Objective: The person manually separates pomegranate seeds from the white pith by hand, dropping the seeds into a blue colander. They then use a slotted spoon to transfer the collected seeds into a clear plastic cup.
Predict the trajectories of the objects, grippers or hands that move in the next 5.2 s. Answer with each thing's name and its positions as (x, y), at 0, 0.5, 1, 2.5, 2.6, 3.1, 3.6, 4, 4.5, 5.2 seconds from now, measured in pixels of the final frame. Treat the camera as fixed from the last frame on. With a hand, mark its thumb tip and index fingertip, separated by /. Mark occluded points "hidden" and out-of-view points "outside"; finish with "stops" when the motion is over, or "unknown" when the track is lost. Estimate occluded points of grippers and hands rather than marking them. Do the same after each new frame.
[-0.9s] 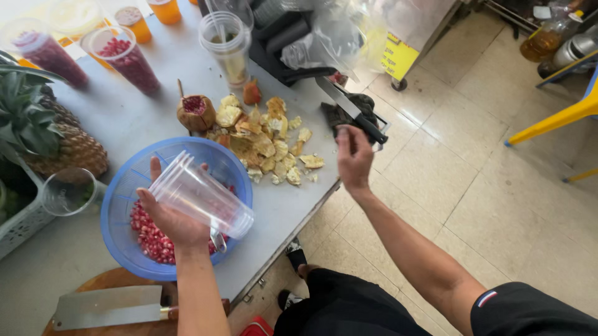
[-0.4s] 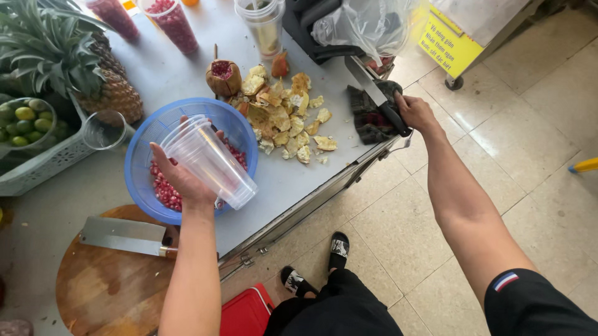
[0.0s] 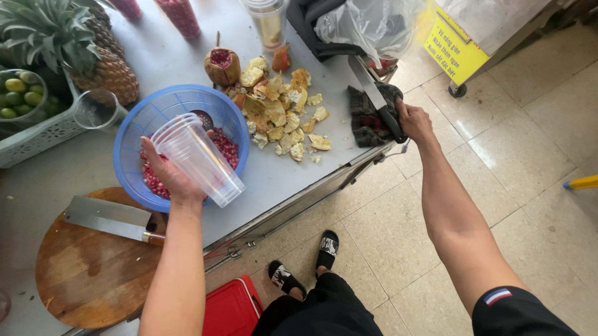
stack of clear plastic cups: (199, 160) (195, 163) (141, 166) (100, 187) (105, 183) (79, 155) (87, 178) (108, 190) (70, 156) (78, 171)
metal slotted spoon: (206, 147) (206, 147) (206, 147) (195, 115) (186, 109) (134, 111) (178, 142) (165, 118) (107, 114) (151, 139)
left hand: (141, 139)/(183, 119) (134, 147)/(174, 121) (73, 164)/(118, 132) (139, 168)/(91, 151) (148, 165)/(95, 145) (121, 145)/(45, 130) (126, 166)/(60, 153) (157, 175)/(99, 146) (112, 147)/(30, 137) (117, 163)/(43, 153)
right hand: (396, 98)/(395, 109) (398, 100)/(398, 112) (371, 109)/(377, 100) (198, 95)/(196, 105) (191, 89)/(189, 97) (174, 128)/(156, 118) (196, 135)/(196, 134) (196, 93)/(194, 102) (174, 125)/(158, 115) (188, 120)/(188, 126)

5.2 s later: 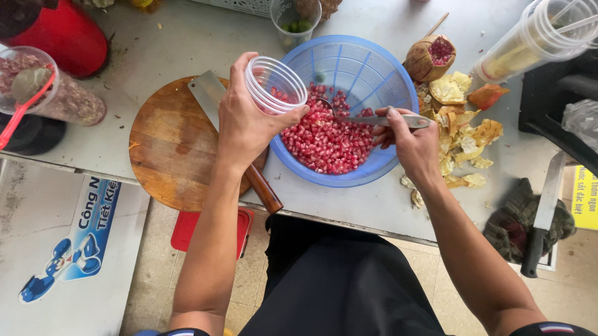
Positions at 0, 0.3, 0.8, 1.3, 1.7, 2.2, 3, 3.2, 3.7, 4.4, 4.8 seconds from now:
stack of clear plastic cups: (269, 93) (272, 88) (278, 80) (282, 85) (283, 86) (281, 89) (288, 72) (263, 76) (258, 84) (285, 103) (309, 63)
metal slotted spoon: (366, 119) (370, 126) (370, 126) (370, 126) (370, 126) (380, 103) (382, 103) (393, 82) (343, 116) (445, 71) (454, 51)
left hand: (308, 112)/(253, 52) (311, 108)/(256, 46) (318, 102)/(259, 36) (319, 112)/(271, 40) (316, 110)/(273, 44) (313, 116)/(270, 50) (330, 101)/(264, 29) (306, 95)/(238, 34) (297, 103)/(235, 48) (334, 124)/(295, 45) (350, 93)/(285, 19)
right hand: (388, 110)/(376, 111) (401, 94)/(409, 81) (323, 124)/(320, 116) (446, 91)/(448, 73) (387, 152)/(398, 125) (398, 108)/(392, 95) (398, 125)/(391, 106) (406, 102)/(405, 86) (357, 114)/(347, 110) (482, 56)/(456, 54) (456, 114)/(452, 96)

